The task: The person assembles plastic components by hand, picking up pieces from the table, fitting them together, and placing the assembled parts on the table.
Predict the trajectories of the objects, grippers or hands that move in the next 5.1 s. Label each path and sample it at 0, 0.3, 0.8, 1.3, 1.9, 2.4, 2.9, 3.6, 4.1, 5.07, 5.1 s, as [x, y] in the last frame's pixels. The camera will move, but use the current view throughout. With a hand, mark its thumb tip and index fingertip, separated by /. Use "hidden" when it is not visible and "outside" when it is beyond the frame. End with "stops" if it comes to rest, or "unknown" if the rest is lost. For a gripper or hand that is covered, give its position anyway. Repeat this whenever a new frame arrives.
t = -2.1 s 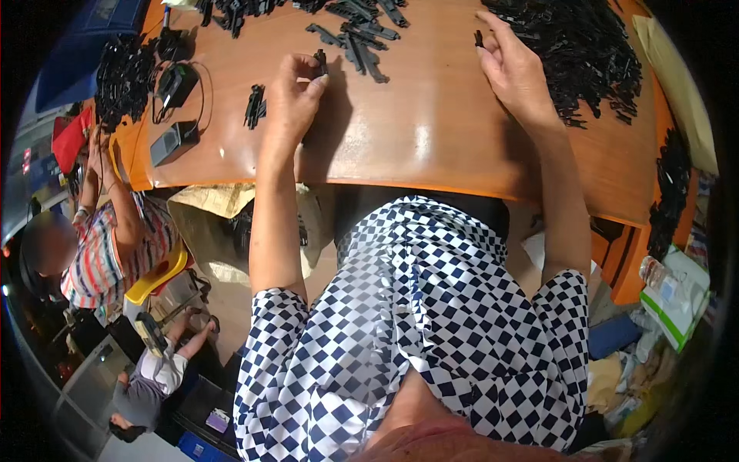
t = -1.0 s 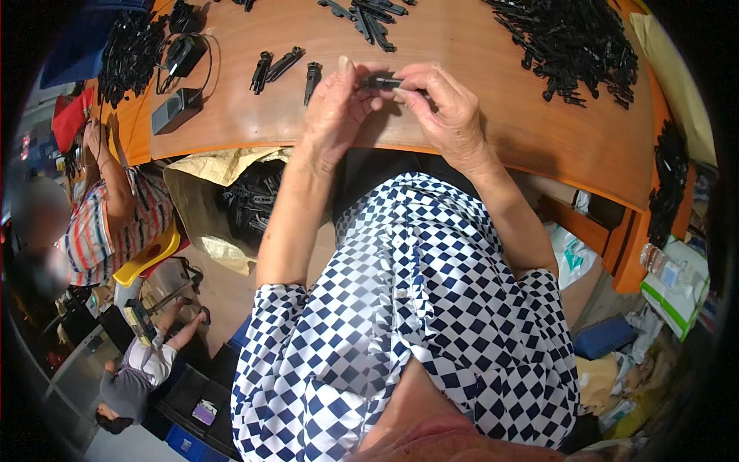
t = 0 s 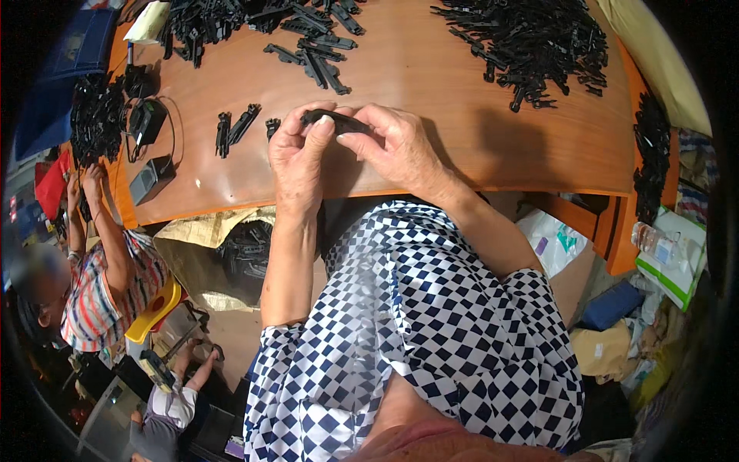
dark plastic housing: [335, 121] [299, 109] hidden hidden hidden hidden hidden hidden hidden [239, 163] [239, 163]
dark plastic housing: hidden hidden [269, 69] [277, 85] [330, 137] [333, 114] [313, 132] [238, 143] [244, 137] [255, 125] [255, 125]
dark plastic housing: hidden hidden hidden hidden hidden hidden hidden hidden [304, 74] [339, 115] [340, 117]
thin black plastic lever: hidden hidden [445, 31] [418, 64] [362, 130] [349, 110] [329, 130] hidden hidden hidden hidden
left hand: [331, 121]/[331, 103] [295, 91]/[300, 95] [266, 74]/[267, 58] [293, 82]/[282, 75] [331, 105]/[346, 120] [352, 113]/[348, 93] [315, 131]/[317, 112] [252, 138]/[249, 124] [288, 79]/[303, 68] [328, 119]/[338, 94] [330, 121]/[340, 96]
right hand: [344, 141]/[353, 129] [401, 99]/[418, 83] [452, 35]/[459, 29] [424, 67]/[417, 60] [360, 140]/[350, 126] [358, 119]/[357, 110] [335, 157]/[344, 123] [355, 154]/[361, 115] [533, 95]/[533, 88] [436, 45]/[441, 39] [437, 43]/[441, 37]

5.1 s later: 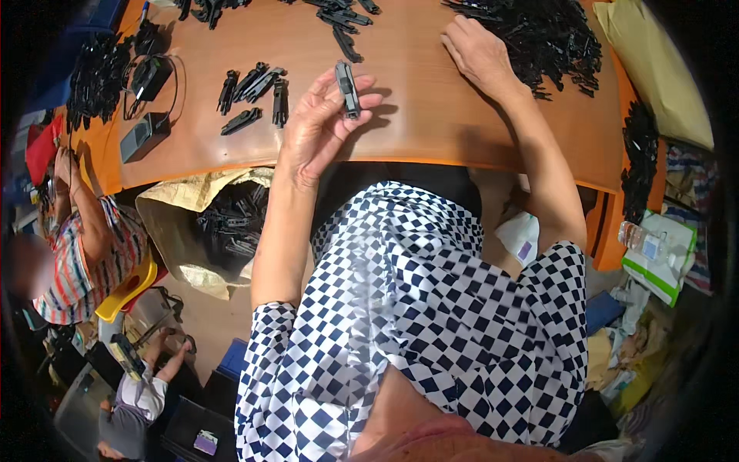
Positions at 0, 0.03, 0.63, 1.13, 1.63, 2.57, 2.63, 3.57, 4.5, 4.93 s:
dark plastic housing: [348, 90] [348, 92] [345, 104] [341, 105] [344, 111] [334, 98] [336, 99] [368, 90] [328, 94] [318, 97]
thin black plastic lever: hidden hidden [444, 37] [366, 106] [360, 108] [352, 102] [354, 105] [362, 110] hidden hidden
left hand: [337, 91]/[350, 70] [338, 94]/[350, 73] [350, 106]/[349, 83] [339, 106]/[346, 91] [328, 96]/[346, 97] [343, 99]/[340, 83] [341, 100]/[338, 82] [346, 112]/[350, 89] [325, 112]/[326, 100] [315, 59]/[339, 49]
right hand: [448, 40]/[453, 35] [449, 39]/[454, 33] [443, 46]/[444, 38] [378, 106]/[366, 93] [369, 121]/[366, 110] [360, 117]/[371, 97] [359, 123]/[372, 98] [355, 130]/[369, 105] [405, 116]/[416, 98] [469, 42]/[474, 33]

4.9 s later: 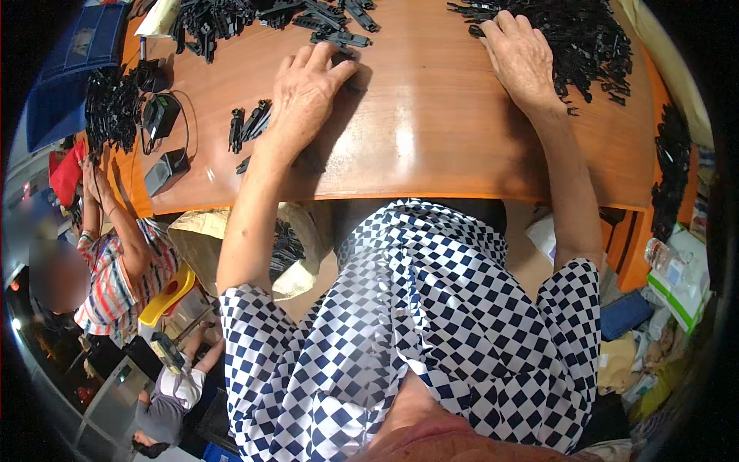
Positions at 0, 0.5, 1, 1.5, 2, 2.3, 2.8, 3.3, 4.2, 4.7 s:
dark plastic housing: [322, 135] [311, 141] [301, 147] stops
dark plastic housing: [343, 61] [346, 87] [347, 109] [357, 113] [369, 120] [377, 121] [384, 125] [380, 128] hidden hidden
thin black plastic lever: [477, 31] [372, 83] [362, 111] [372, 112] [379, 123] [386, 124] [392, 128] [389, 131] hidden hidden
left hand: [325, 75]/[347, 61] [342, 88]/[354, 76] [353, 110]/[350, 82] [364, 112]/[363, 96] [362, 121]/[365, 100] [368, 123]/[378, 99] [370, 127]/[379, 105] [370, 132]/[375, 108] [312, 90]/[305, 83] [333, 63]/[316, 44]
right hand: [486, 39]/[489, 29] [383, 85]/[368, 77] [370, 112]/[362, 105] [377, 121]/[383, 107] [371, 138]/[377, 117] [379, 138]/[389, 118] [387, 145]/[397, 120] [385, 151]/[395, 123] [530, 117]/[546, 113] [536, 97]/[544, 87]

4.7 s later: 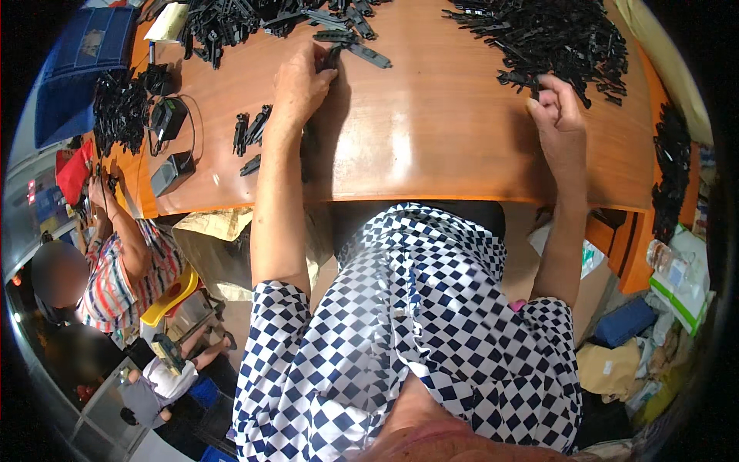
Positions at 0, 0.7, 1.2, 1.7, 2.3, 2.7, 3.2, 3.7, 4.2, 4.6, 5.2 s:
dark plastic housing: [330, 57] [347, 105] [355, 111] [340, 122] [359, 125] [388, 117] [367, 134] stops
dark plastic housing: [369, 55] [369, 55] [369, 55] [369, 55] [369, 55] [369, 55] [369, 55] [370, 46] [400, 82] [384, 110] [382, 99]
thin black plastic lever: [522, 82] [381, 98] [380, 98] [362, 116] [372, 124] [392, 123] hidden hidden hidden hidden hidden
thin black plastic lever: hidden hidden hidden hidden hidden hidden hidden [567, 107] [451, 97] [404, 107] [398, 101]
left hand: [335, 71]/[318, 52] [377, 106]/[360, 75] [379, 109]/[366, 86] [338, 116]/[342, 98] [356, 128]/[359, 106] [368, 115]/[376, 92] [339, 85]/[332, 82] [352, 63]/[366, 46] [405, 93]/[407, 75] [388, 113]/[397, 82] [397, 102]/[391, 76]
right hand: [534, 99]/[542, 89] [374, 101]/[381, 92] [382, 99]/[385, 96] [375, 134]/[393, 98] [366, 144]/[379, 120] [387, 135]/[399, 121] [553, 112]/[562, 101] [571, 113]/[577, 109] [467, 106]/[459, 92] [414, 114]/[409, 101] [406, 113]/[408, 105]

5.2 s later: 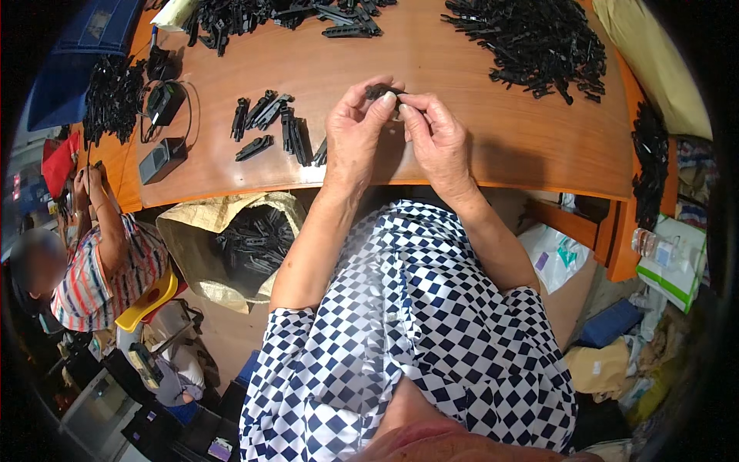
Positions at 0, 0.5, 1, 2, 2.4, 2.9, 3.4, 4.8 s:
dark plastic housing: [382, 92] [365, 117] [365, 115] [363, 74] stops
dark plastic housing: hidden hidden hidden [335, 55] [381, 79] [371, 80] [371, 97] [381, 126]
thin black plastic lever: [394, 99] [375, 119] [373, 120] hidden hidden hidden hidden hidden
thin black plastic lever: hidden hidden hidden [493, 91] [445, 81] [395, 88] [383, 100] [397, 123]
left hand: [394, 99]/[389, 76] [360, 125]/[360, 99] [357, 121]/[361, 98] [329, 61]/[332, 43] [390, 84]/[383, 65] [385, 95]/[377, 71] [365, 96]/[370, 82] [374, 114]/[387, 93]
right hand: [400, 112]/[403, 104] [366, 148]/[380, 114] [366, 139]/[384, 121] [507, 97]/[510, 90] [453, 74]/[450, 58] [386, 92]/[387, 84] [389, 113]/[398, 94] [389, 135]/[401, 121]

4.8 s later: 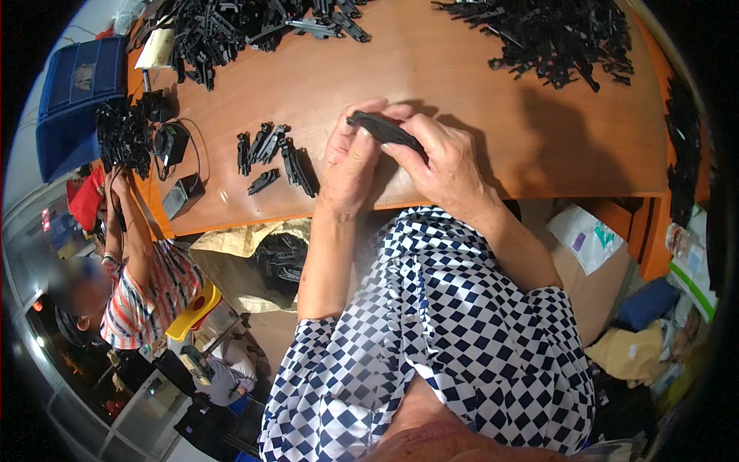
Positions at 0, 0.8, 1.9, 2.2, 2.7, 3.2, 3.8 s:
dark plastic housing: [387, 132] [377, 158] hidden hidden hidden hidden hidden
dark plastic housing: hidden [318, 36] [402, 92] [408, 101] [396, 98] [396, 110] [409, 130]
thin black plastic lever: hidden [511, 76] [405, 94] [409, 95] [403, 102] [408, 115] [418, 135]
left hand: [368, 132]/[381, 104] [298, 38]/[313, 23] [422, 115]/[397, 83] [416, 119]/[400, 95] [418, 112]/[391, 94] [392, 104]/[387, 91] [405, 131]/[404, 111]
right hand: [390, 148]/[401, 131] [533, 88]/[533, 82] [413, 102]/[414, 89] [423, 107]/[427, 98] [415, 115]/[419, 112] [411, 130]/[415, 118] [407, 146]/[415, 127]

